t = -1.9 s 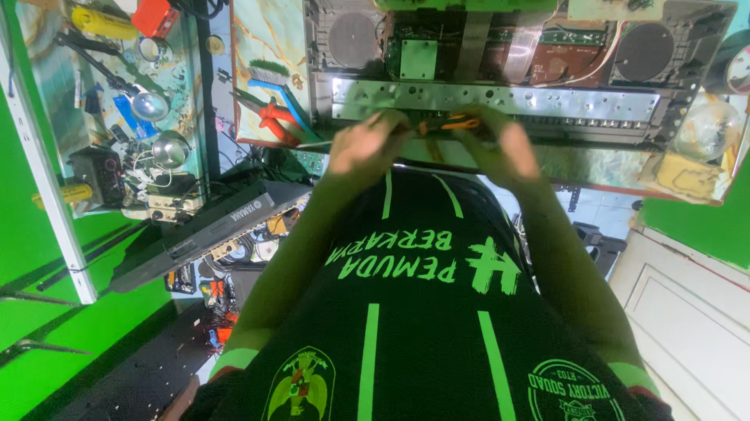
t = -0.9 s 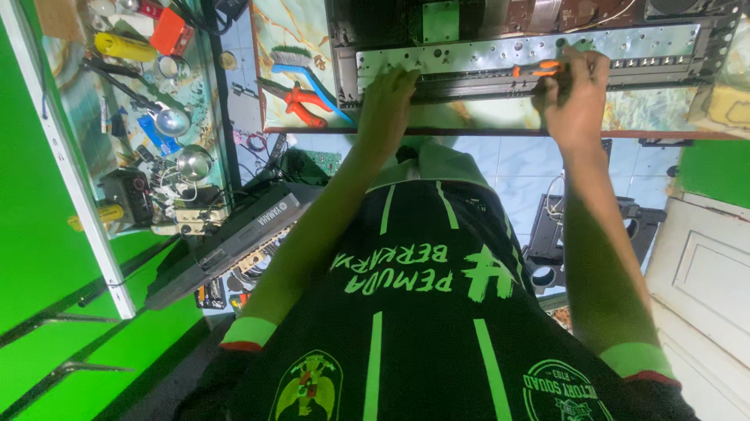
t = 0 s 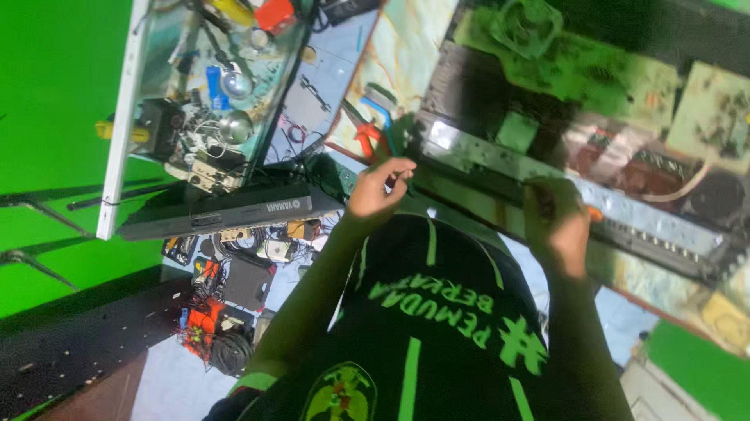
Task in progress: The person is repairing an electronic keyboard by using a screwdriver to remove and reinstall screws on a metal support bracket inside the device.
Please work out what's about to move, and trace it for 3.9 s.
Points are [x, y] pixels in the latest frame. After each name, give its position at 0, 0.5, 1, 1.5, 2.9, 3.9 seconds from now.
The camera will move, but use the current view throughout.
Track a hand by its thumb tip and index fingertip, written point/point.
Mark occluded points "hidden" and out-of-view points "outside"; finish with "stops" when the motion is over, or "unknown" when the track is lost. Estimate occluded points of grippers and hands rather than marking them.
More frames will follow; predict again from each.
blue cleaning brush: [384, 115] [384, 115] [391, 150] [440, 178] [490, 169] [490, 176]
left hand: [405, 177]/[409, 166] [365, 138]/[370, 120] [381, 149]/[397, 118] [412, 145]/[412, 124] [427, 167]/[440, 141] [426, 164]/[438, 141]
right hand: [527, 192]/[533, 185] [423, 169]/[427, 151] [384, 172]/[409, 153] [420, 171]/[426, 136] [478, 150]/[471, 133] [461, 155]/[471, 129]

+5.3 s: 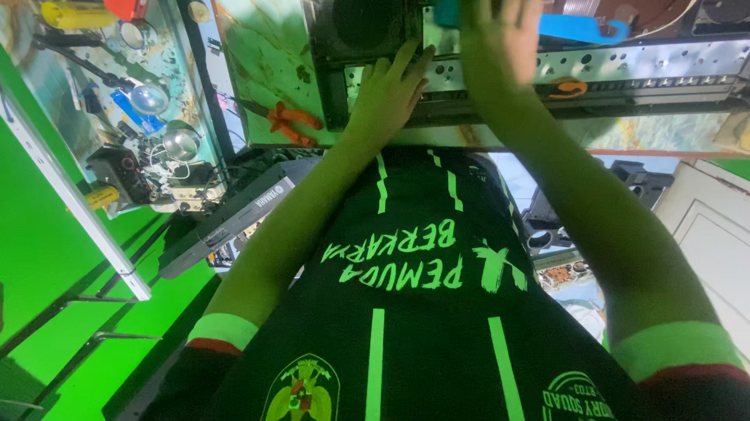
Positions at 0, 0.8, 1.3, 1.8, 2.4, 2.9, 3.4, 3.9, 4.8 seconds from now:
blue cleaning brush: [530, 23] [524, 37] [517, 39] [506, 46] [512, 48] [515, 40] [514, 57] [513, 39] [511, 39]
left hand: [423, 84]/[430, 49] [419, 85]/[411, 46] [422, 78]/[407, 51] [419, 77]/[405, 54] [418, 79]/[413, 43] [417, 80]/[423, 47] [417, 80]/[423, 46] [415, 85]/[425, 48] [418, 88]/[424, 53]
right hand: [478, 40]/[480, 15] [495, 49]/[500, 54] [473, 41]/[478, 50] [463, 39]/[463, 44] [486, 58]/[482, 56] [485, 46]/[489, 51] [481, 53]/[484, 45] [471, 36]/[477, 27] [461, 49]/[467, 30]

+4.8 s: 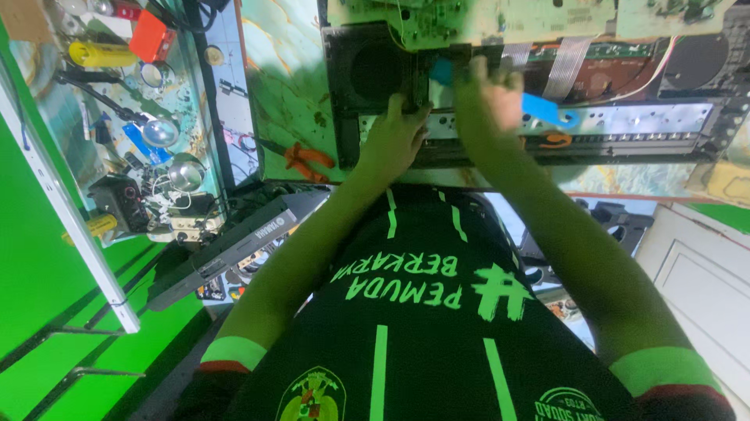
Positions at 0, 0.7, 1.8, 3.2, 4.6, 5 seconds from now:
blue cleaning brush: [504, 96] [491, 108] [485, 111] [449, 81] [436, 108] [428, 102]
left hand: [423, 134]/[429, 105] [424, 135]/[412, 102] [425, 131]/[413, 93] [462, 82]/[456, 44] [460, 79]/[455, 74] [456, 79]/[454, 80]
right hand: [460, 102]/[465, 86] [450, 107]/[461, 76] [455, 107]/[461, 101] [529, 56]/[530, 30] [522, 15]/outside [519, 22]/outside

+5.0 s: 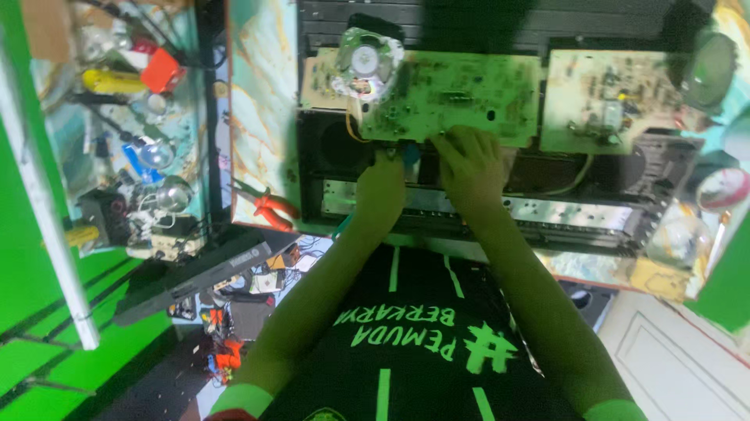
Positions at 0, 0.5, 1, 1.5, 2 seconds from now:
blue cleaning brush: [375, 193] [370, 187] [370, 188] [387, 194] [389, 202]
left hand: [401, 178]/[399, 178] [401, 175]/[398, 175] [400, 177]/[399, 174] [419, 187]/[408, 182] [415, 195]/[411, 173]

